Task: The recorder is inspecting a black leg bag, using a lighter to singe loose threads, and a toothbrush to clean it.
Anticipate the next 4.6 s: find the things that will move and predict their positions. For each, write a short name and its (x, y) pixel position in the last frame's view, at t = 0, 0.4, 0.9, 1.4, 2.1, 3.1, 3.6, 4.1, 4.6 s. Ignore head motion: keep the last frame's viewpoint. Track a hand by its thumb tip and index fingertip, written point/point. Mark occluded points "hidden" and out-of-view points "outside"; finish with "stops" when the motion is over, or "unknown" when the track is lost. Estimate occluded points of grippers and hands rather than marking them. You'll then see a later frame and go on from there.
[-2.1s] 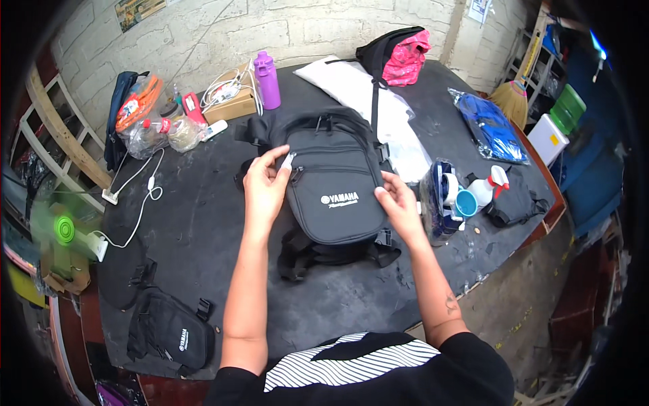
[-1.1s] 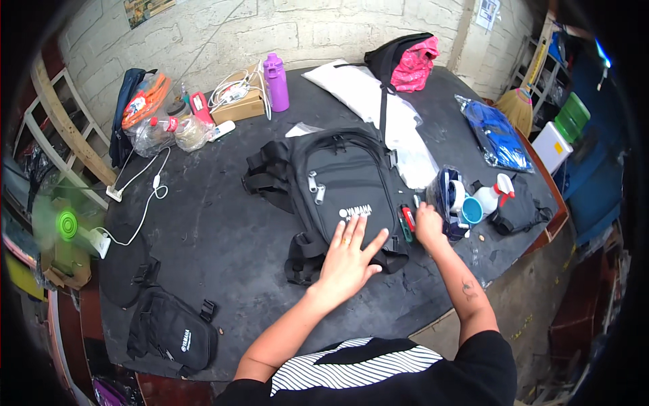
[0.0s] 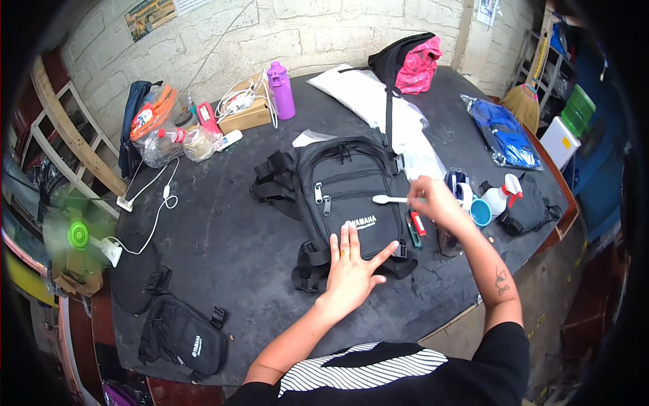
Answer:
white and teal toothbrush: (400, 200) (338, 200) (377, 169) (349, 184) (421, 211) stops
teal thread snips: (413, 230) (413, 230) (413, 230) (413, 230) (412, 230) (385, 260) (382, 261) stops
left hand: (377, 271)/(393, 240) (365, 242)/(366, 219) (370, 242)/(369, 217) (361, 238)/(357, 215) (383, 218)/(397, 230) stops
right hand: (410, 207)/(413, 204) (352, 195)/(351, 195) (381, 171)/(381, 170) (371, 187)/(371, 180) (414, 234)/(419, 228) (400, 269)/(395, 258) (397, 273)/(396, 266) stops

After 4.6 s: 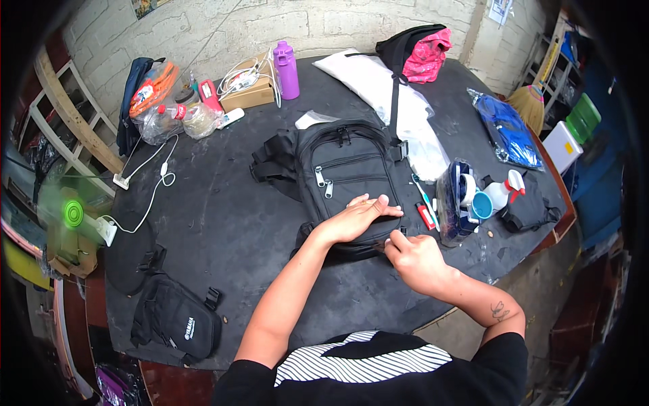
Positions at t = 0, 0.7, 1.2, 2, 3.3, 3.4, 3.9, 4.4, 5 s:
black Yamaha leg bag: (180, 318) (180, 318) (179, 320) (234, 224) (354, 176) (349, 177) (344, 176) stops
teal thread snips: (383, 246) (431, 220) (429, 235) (424, 259) hidden hidden hidden (394, 241) (397, 242)
left hand: (386, 199)/(398, 215) (346, 199)/(362, 193) (165, 339)/(155, 343) (201, 241)/(186, 218) (323, 189)/(291, 166) (326, 193)/(294, 169) (375, 241)/(375, 189) (379, 236)/(384, 208) (377, 237)/(384, 209)
right hand: (398, 260)/(394, 250) (434, 232)/(440, 229) (416, 227)/(420, 215) (317, 226)/(311, 202) (386, 180)/(385, 161) (383, 182)/(383, 164) (418, 243)/(429, 232) (398, 246)/(397, 237) (393, 246)/(399, 233)

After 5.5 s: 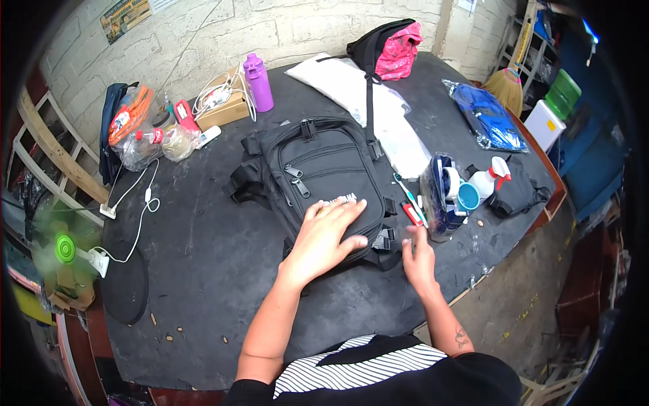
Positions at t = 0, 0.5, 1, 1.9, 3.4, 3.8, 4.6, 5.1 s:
black Yamaha leg bag: (327, 181) (327, 181) (327, 181) (327, 181) (319, 184) (311, 161) (314, 187) (313, 163)
white and teal toothbrush: (411, 198) (403, 186) (410, 188) (325, 203) hidden hidden hidden hidden
right hand: (405, 242)/(410, 229) (409, 202)/(414, 200) (415, 195)/(419, 188) (348, 174)/(353, 171) (352, 183)/(363, 177) (353, 169)/(363, 154) (352, 190)/(363, 183) (353, 167)/(358, 163)

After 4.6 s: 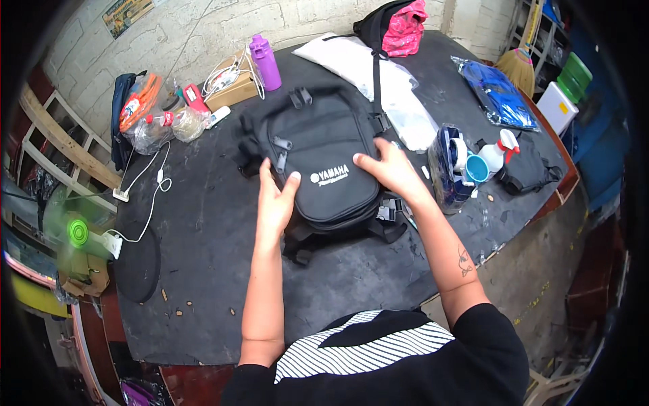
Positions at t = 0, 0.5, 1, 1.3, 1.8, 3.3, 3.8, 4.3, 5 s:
black Yamaha leg bag: (319, 154) (317, 130) (324, 138) (331, 150) (331, 140) (334, 147) (253, 138) (158, 150) (180, 172)
left hand: (295, 174)/(269, 158) (298, 152)/(268, 141) (297, 156)/(276, 147) (310, 168)/(279, 154) (306, 161)/(277, 145) (296, 169)/(286, 178) (227, 156)/(219, 142) (135, 169)/(144, 164) (166, 189)/(175, 190)
right hand: (357, 158)/(369, 152) (357, 133)/(364, 132) (359, 141)/(375, 133) (368, 153)/(379, 142) (366, 150)/(373, 136) (383, 133)/(375, 141) (333, 105)/(318, 109) (214, 109)/(214, 111) (222, 154)/(229, 159)

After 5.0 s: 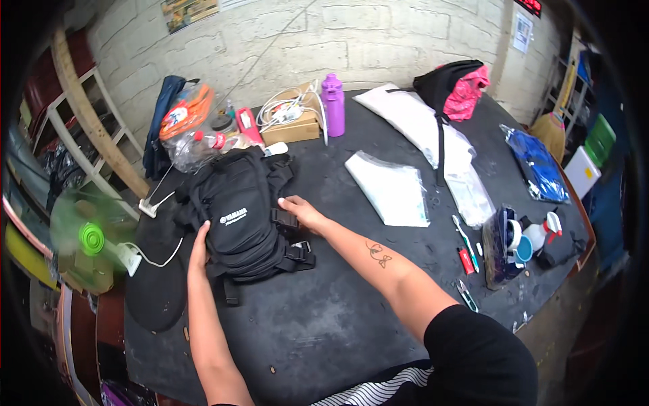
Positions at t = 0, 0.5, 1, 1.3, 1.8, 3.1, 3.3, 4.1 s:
flat stack of clear plastic sleeves: (390, 190) (398, 193) (398, 264) (398, 266) (414, 282) (402, 279) (395, 280) (407, 221)
left hand: (212, 218)/(219, 219) (326, 241)/(322, 226) (321, 271)/(314, 258) (345, 300)/(354, 282) (389, 304)/(391, 298) (377, 290)/(367, 271) (349, 286)/(343, 271) (376, 295)/(359, 271)
right hand: (285, 197)/(287, 202) (404, 191)/(408, 182) (429, 321)/(426, 316) (419, 315)/(421, 292) (453, 329)/(455, 328) (414, 297)/(429, 284) (405, 285)/(416, 260) (444, 157)/(467, 147)

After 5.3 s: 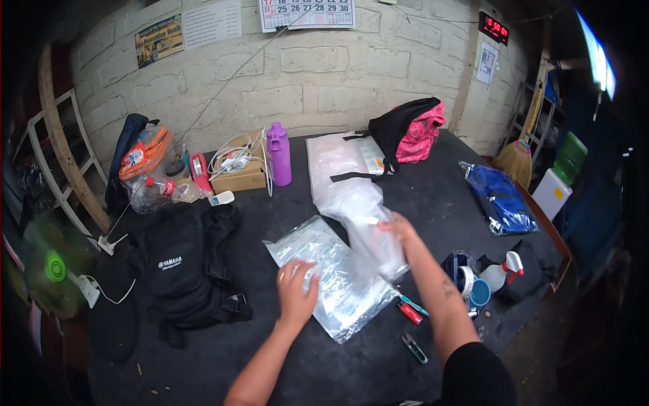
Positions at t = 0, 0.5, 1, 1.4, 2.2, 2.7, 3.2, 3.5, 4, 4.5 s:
white and teal toothbrush: (410, 302) (410, 302) (410, 302) (410, 302) (410, 302) (410, 302) (394, 298) (395, 314) (403, 325) (403, 325)
red lighter: (411, 314) (411, 314) (411, 314) (411, 314) (411, 314) (411, 314) (403, 322) (398, 327) (405, 336) (405, 336)
flat stack of clear plastic sleeves: (330, 279) (330, 279) (330, 279) (313, 283) (321, 206) (340, 190) (353, 200) stops
large white plastic package: (347, 193) (337, 181) (336, 189) (342, 205) stops
small white chalk piece: (425, 297) (425, 297) (425, 297) (425, 297) (425, 297) (425, 297) (425, 297) (425, 297) (416, 284) (460, 298)
left hand: (316, 278)/(312, 266) (328, 218)/(334, 202) (317, 247)/(332, 230) (294, 307)/(270, 294) (287, 193)/(296, 175) (326, 295)/(314, 269) (314, 388)/(283, 360) (348, 405)/(315, 370) outside/(350, 368) (375, 403)/(352, 366)
right hand: (375, 223)/(377, 219) (356, 247)/(362, 223) (344, 214)/(347, 204) (343, 281)/(359, 268) (353, 195)/(349, 161) (359, 218)/(360, 205) (394, 316)/(397, 294) (397, 357)/(399, 316) (416, 288)/(416, 285) (467, 295)/(469, 294)

